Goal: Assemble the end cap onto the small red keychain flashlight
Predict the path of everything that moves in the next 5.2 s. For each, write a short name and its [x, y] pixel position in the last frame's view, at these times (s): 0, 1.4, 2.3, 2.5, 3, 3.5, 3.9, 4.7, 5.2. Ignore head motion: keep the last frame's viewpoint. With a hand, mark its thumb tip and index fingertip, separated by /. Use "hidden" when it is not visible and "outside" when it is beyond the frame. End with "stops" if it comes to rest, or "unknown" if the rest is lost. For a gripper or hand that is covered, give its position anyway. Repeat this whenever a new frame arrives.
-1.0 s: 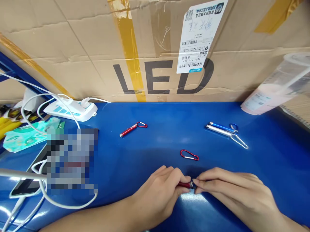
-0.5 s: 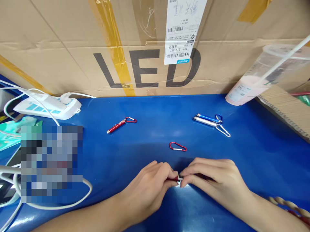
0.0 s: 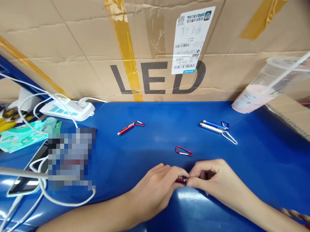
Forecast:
small red keychain flashlight with silver end cap: [181, 180] [180, 175] [184, 181] [185, 179] [182, 177] [181, 173] [182, 179] [186, 180] [183, 177]
left hand: [179, 179]/[188, 182] [179, 173]/[184, 180] [182, 179]/[182, 186] [182, 181]/[186, 178] [180, 177]/[186, 176] [179, 173]/[186, 175] [180, 180]/[186, 185] [178, 180]/[190, 183] [181, 178]/[192, 172]
right hand: [182, 180]/[189, 188] [193, 176]/[187, 177] [182, 177]/[188, 184] [183, 177]/[189, 182] [185, 174]/[191, 179] [186, 171]/[190, 176] [185, 174]/[191, 183] [182, 179]/[194, 200] [184, 173]/[193, 192]

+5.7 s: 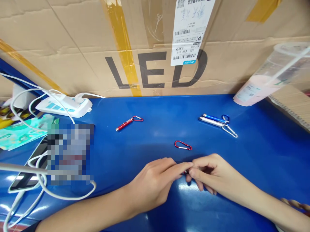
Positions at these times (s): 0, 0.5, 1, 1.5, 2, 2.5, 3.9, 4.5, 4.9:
small red keychain flashlight with silver end cap: [185, 171] [182, 175] [182, 169] [181, 163] stops
left hand: [175, 173]/[191, 164] [178, 174]/[191, 172] [176, 169]/[188, 171] [174, 164]/[188, 159] [175, 165]/[190, 159] stops
right hand: [183, 171]/[189, 186] [182, 175]/[198, 187] [182, 168]/[191, 184] [192, 153]/[189, 163] [191, 162]/[184, 157] [192, 161]/[186, 161] [195, 162]/[187, 161] [193, 166]/[185, 159] [193, 165]/[185, 159]

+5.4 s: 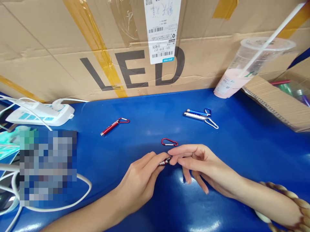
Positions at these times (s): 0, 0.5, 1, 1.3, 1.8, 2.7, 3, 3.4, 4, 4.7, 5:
small red keychain flashlight with silver end cap: [164, 162] [165, 164] [164, 165] [164, 167] [165, 170] [170, 179] [169, 173] [166, 171] stops
left hand: [160, 164]/[173, 157] [160, 166]/[170, 159] [161, 167]/[171, 164] [161, 167]/[171, 164] [164, 170]/[170, 175] [165, 178]/[164, 191] [165, 174]/[167, 184] [166, 173]/[171, 175] [165, 173]/[168, 180] [165, 172]/[174, 171] [164, 170]/[174, 166]
right hand: [176, 159]/[168, 154] [168, 159]/[169, 156] [169, 171]/[167, 161] [172, 167]/[169, 165] [175, 169]/[174, 171] [175, 178]/[174, 185] [171, 171]/[179, 185] [170, 165]/[177, 184] [170, 168]/[174, 179] [167, 164]/[180, 187] [165, 165]/[179, 184]

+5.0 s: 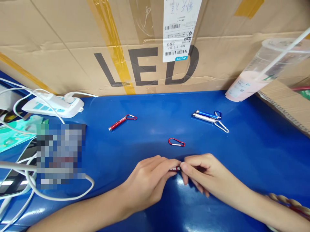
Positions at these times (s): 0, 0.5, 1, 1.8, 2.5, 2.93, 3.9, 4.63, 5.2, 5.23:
small red keychain flashlight with silver end cap: [174, 169] [171, 164] [172, 167] [177, 172] [177, 173] [176, 172] [177, 173] [173, 169] [176, 175] [176, 175]
left hand: [173, 169]/[183, 166] [168, 166]/[177, 164] [170, 166]/[178, 165] [173, 173]/[173, 183] [171, 172]/[171, 184] [174, 172]/[181, 172] [172, 170]/[182, 168] [173, 169]/[175, 176] stops
right hand: [175, 164]/[187, 185] [179, 162]/[177, 162] [181, 166]/[178, 169] [183, 166]/[183, 175] [177, 170]/[181, 176] [175, 174]/[183, 174] [173, 172]/[186, 184] [181, 171]/[185, 179] [176, 172]/[192, 197] [177, 172]/[192, 196]

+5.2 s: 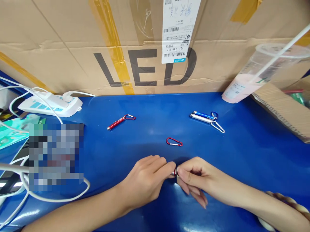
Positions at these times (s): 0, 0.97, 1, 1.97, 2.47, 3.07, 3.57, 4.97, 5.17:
small red keychain flashlight with silver end cap: [173, 173] [172, 169] [172, 170] [175, 172] [173, 169] [172, 169] [171, 168] [169, 164] [169, 164]
left hand: [166, 168]/[173, 173] [175, 172]/[178, 170] [175, 172]/[178, 171] [174, 172]/[183, 167] [172, 168]/[181, 164] [173, 168]/[180, 165] [172, 168]/[177, 167] [169, 163]/[174, 165] [169, 163]/[173, 165]
right hand: [175, 170]/[188, 194] [174, 166]/[184, 190] [174, 166]/[185, 190] [171, 170]/[180, 186] [172, 168]/[176, 181] [171, 171]/[178, 184] [171, 169]/[178, 184] [178, 164]/[178, 165] [178, 165]/[178, 164]

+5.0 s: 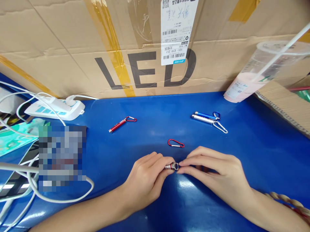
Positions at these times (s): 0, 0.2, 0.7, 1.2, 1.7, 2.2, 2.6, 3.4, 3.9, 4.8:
small red keychain flashlight with silver end cap: [171, 166] [171, 166] [171, 169] [172, 167] [173, 168] [175, 173] [174, 173] [175, 170] [171, 165] [172, 170]
left hand: [170, 166]/[175, 168] [170, 165]/[175, 167] [171, 167]/[173, 169] [174, 168]/[176, 166] [177, 171]/[176, 166] [175, 174]/[179, 176] [174, 173]/[177, 178] [173, 172]/[180, 168] [169, 165]/[179, 163] [172, 169]/[177, 172]
right hand: [180, 166]/[180, 167] [180, 168]/[180, 167] [178, 167]/[178, 169] [176, 168]/[178, 169] [180, 167]/[179, 172] [175, 171]/[184, 175] [178, 167]/[181, 181] [175, 167]/[185, 187] [176, 164]/[180, 173] [189, 163]/[182, 171]

